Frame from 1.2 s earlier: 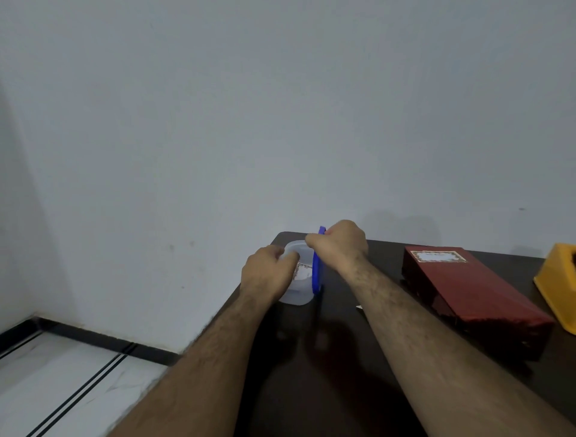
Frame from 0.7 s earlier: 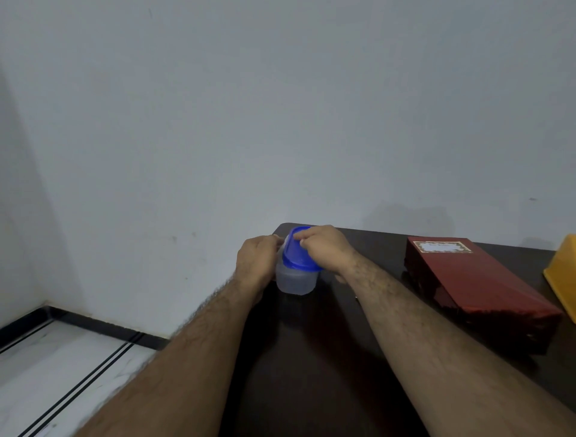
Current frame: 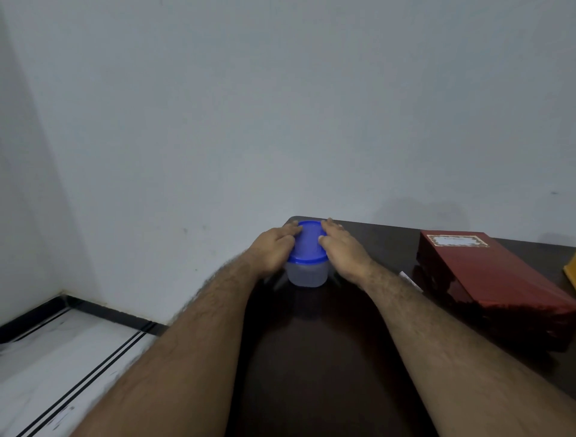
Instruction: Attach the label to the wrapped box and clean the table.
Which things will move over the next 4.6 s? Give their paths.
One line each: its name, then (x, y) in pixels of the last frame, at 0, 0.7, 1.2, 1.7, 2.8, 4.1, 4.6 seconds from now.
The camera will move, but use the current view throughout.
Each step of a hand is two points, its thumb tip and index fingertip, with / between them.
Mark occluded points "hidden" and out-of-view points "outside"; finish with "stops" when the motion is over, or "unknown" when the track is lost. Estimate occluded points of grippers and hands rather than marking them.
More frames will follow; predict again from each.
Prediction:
blue plastic lid: (309, 241) (311, 243) (310, 243) (310, 241) (319, 218) (305, 220) (305, 220)
clear plastic container: (308, 269) (308, 271) (308, 271) (307, 270) (307, 241) stops
red wrapped box with label: (491, 283) (491, 283) (491, 283) (491, 283) (491, 283) (473, 244) (461, 242)
yellow tape dispenser: (572, 272) (572, 272) (572, 272) (572, 272) (572, 272) (572, 272) outside
left hand: (288, 241)/(299, 229) (312, 247)/(301, 233) (316, 246)/(303, 223) (300, 231)/(294, 215) (311, 199)/(308, 196) (459, 227)/(456, 220) outside
right hand: (323, 239)/(324, 221) (328, 238)/(319, 226) (328, 239)/(321, 225) (327, 229)/(331, 220) (368, 215)/(358, 213) (529, 233)/(515, 231) outside

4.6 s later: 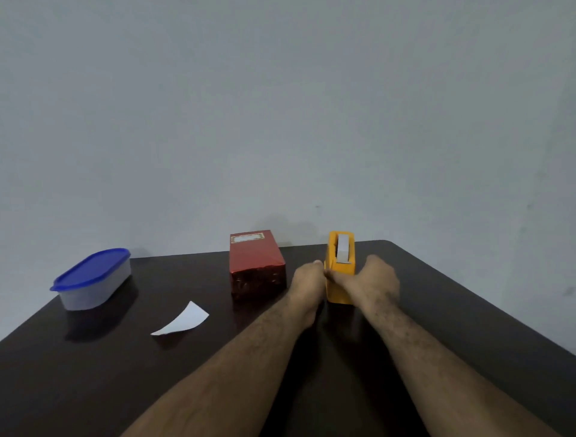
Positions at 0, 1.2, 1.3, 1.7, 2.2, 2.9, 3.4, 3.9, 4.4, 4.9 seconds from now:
yellow tape dispenser: (340, 266) (381, 254) stops
white label backing paper: (184, 320) (184, 320) (184, 320) (214, 312) (254, 302) (355, 180) (367, 134) (427, 173) outside (557, 279)
left hand: (321, 267)/(335, 273) (370, 266)/(376, 264) (357, 264)/(358, 259) (211, 317)/(203, 307) (242, 304)/(250, 304) (352, 177)/(353, 171) (362, 142)/(365, 135) (429, 180)/(437, 182) outside (550, 285)/(554, 283)
right hand: (326, 268)/(360, 276) (386, 270)/(405, 271) (390, 272)/(409, 266) (293, 293)/(306, 265) (281, 320)/(282, 285) (361, 182)/(356, 178) (375, 140)/(370, 142) (434, 178)/(435, 177) outside outside/(566, 296)

